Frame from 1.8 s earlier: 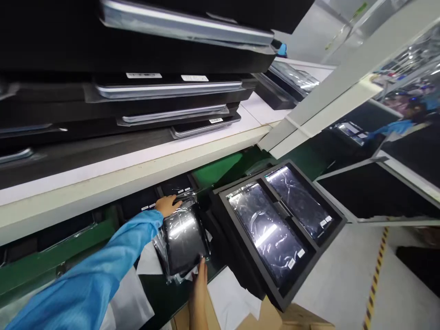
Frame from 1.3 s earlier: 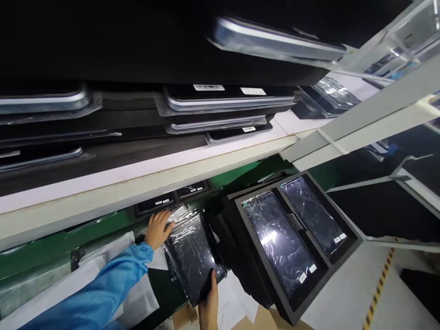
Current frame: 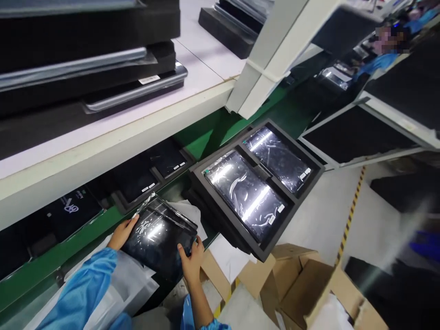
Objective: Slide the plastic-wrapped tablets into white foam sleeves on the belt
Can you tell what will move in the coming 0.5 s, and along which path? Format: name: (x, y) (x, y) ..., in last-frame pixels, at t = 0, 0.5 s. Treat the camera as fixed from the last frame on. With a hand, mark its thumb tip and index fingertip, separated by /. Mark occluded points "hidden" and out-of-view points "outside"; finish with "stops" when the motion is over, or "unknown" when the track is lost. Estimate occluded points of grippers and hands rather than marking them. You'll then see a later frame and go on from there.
right hand: (181, 245)/(189, 237) (176, 237)/(186, 233)

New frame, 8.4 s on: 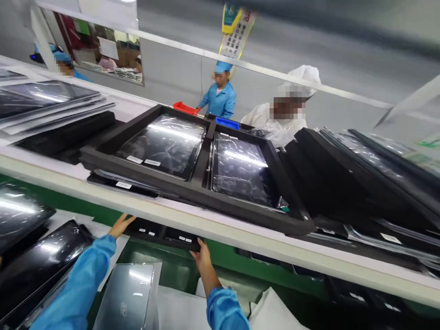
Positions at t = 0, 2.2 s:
black foam tray with two tablets: (164, 234) (182, 234)
left hand: (141, 213)/(138, 214) (168, 325)/(168, 318)
right hand: (198, 237)/(198, 237) outside/(220, 325)

